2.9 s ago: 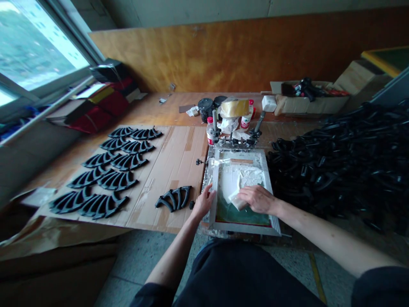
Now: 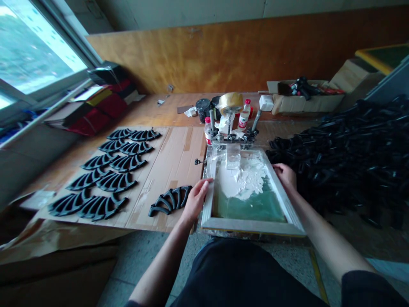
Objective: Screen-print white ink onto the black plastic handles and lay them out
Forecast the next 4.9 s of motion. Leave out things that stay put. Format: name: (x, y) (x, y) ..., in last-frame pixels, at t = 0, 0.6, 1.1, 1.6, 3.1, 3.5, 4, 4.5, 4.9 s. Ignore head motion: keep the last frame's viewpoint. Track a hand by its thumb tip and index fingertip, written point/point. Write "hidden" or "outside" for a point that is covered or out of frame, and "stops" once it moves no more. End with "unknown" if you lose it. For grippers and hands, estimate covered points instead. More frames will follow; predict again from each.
aluminium screen-printing frame: (244, 188) (240, 188) (241, 189) (255, 156) (234, 143) stops
small ink-covered squeegee: (233, 158) (235, 198) (235, 182) (233, 135) stops
bunch of black plastic handles: (173, 200) (173, 200) (173, 200) (173, 200) (146, 184) (141, 181) (144, 180) (143, 155) (164, 129)
black plastic handle: hidden hidden hidden (237, 188) (155, 194) hidden hidden hidden hidden
left hand: (207, 183)/(211, 180) (212, 193)/(211, 187) (213, 192)/(211, 186) (198, 149)/(209, 150) (154, 192)/(153, 202) (169, 198)/(164, 189) (172, 199)/(168, 191) (167, 174)/(164, 165) (179, 142)/(178, 138)
right hand: (272, 163)/(267, 161) (242, 195)/(236, 198) (235, 186)/(228, 181) (258, 169)/(258, 171) (169, 196)/(175, 194) (170, 194)/(174, 191) (172, 191)/(174, 189) (184, 166)/(180, 163) (185, 168)/(179, 162)

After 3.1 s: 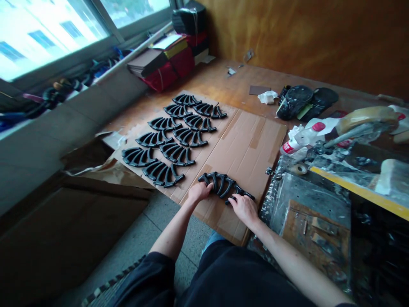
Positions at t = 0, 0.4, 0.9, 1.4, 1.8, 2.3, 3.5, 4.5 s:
aluminium screen-printing frame: (364, 175) (364, 175) (364, 175) (364, 175) (364, 175) (364, 175) (364, 175) (344, 244)
bunch of black plastic handles: (224, 185) (221, 181) (219, 179) (226, 149) (246, 117) (237, 107) (247, 120) (247, 120)
black plastic handle: (243, 195) (241, 200) (238, 205) (245, 200) stops
left hand: (212, 183)/(207, 192) (228, 199)/(224, 186) (228, 199)/(225, 187) (230, 170)/(230, 159) (248, 135)/(248, 128) (239, 127)/(239, 119) (255, 203)/(247, 193) (344, 235)/(329, 222)
right hand: (230, 199)/(233, 196) (231, 197)/(233, 192) (235, 194)/(233, 190) (247, 166)/(243, 161) (247, 168)/(243, 159) (248, 168)/(242, 159) outside/(399, 264) outside

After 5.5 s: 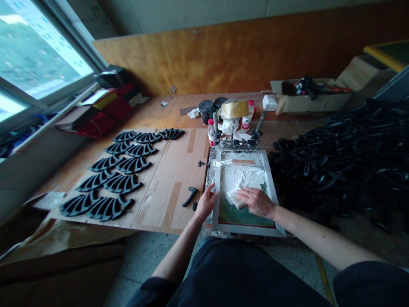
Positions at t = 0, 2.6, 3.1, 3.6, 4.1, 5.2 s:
aluminium screen-printing frame: (243, 189) (247, 191) (244, 189) (245, 189) (259, 158) (258, 146)
small ink-covered squeegee: (236, 198) (237, 164) (238, 198) (240, 193) (238, 139) (238, 139)
left hand: (218, 192)/(215, 185) (214, 189)/(214, 182) (217, 193)/(215, 186) (218, 192)/(215, 185) (202, 154)/(213, 153) unknown
right hand: (244, 198)/(237, 197) (268, 168)/(267, 164) (246, 197)/(242, 199) (240, 194)/(233, 191) (268, 162)/(268, 164) (278, 179)/(277, 173)

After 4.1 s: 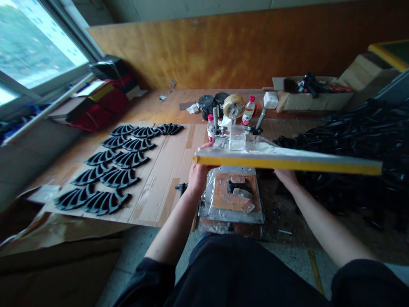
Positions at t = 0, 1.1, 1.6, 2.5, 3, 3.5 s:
aluminium screen-printing frame: (259, 155) (258, 144) (262, 140) (243, 186) (243, 186) hidden
small ink-covered squeegee: (237, 139) (237, 139) (236, 154) (235, 168) (232, 190) (237, 156)
black plastic handle: (239, 187) hidden (174, 196) stops
black plastic handle: hidden (280, 170) (238, 188) hidden hidden hidden
right hand: (267, 160)/(267, 162) (277, 176)/(276, 170) (245, 187)/(235, 182) (236, 172)/(235, 166) (242, 191)/(235, 191) (256, 149)/(253, 140)

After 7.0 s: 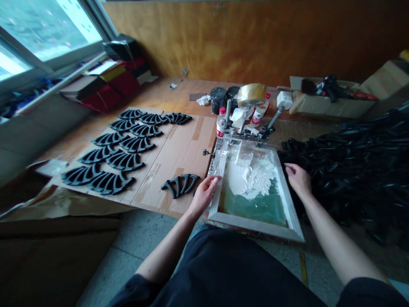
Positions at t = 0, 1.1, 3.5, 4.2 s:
small ink-covered squeegee: (245, 154) (242, 189) (248, 151) (247, 195)

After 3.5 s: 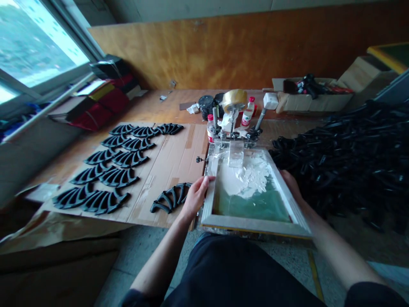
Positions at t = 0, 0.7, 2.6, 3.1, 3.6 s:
aluminium screen-printing frame: (247, 188) (241, 187) (273, 140) (273, 140) (254, 184)
small ink-covered squeegee: (236, 154) (241, 198) (240, 126) stops
left hand: (208, 179)/(214, 178) (214, 191)/(212, 184) (159, 208)/(165, 219) (182, 171)/(185, 178) (205, 173)/(214, 175)
right hand: (272, 173)/(266, 173) (246, 195)/(239, 197) (284, 195)/(278, 192) (243, 189)/(233, 184) (275, 167)/(269, 168)

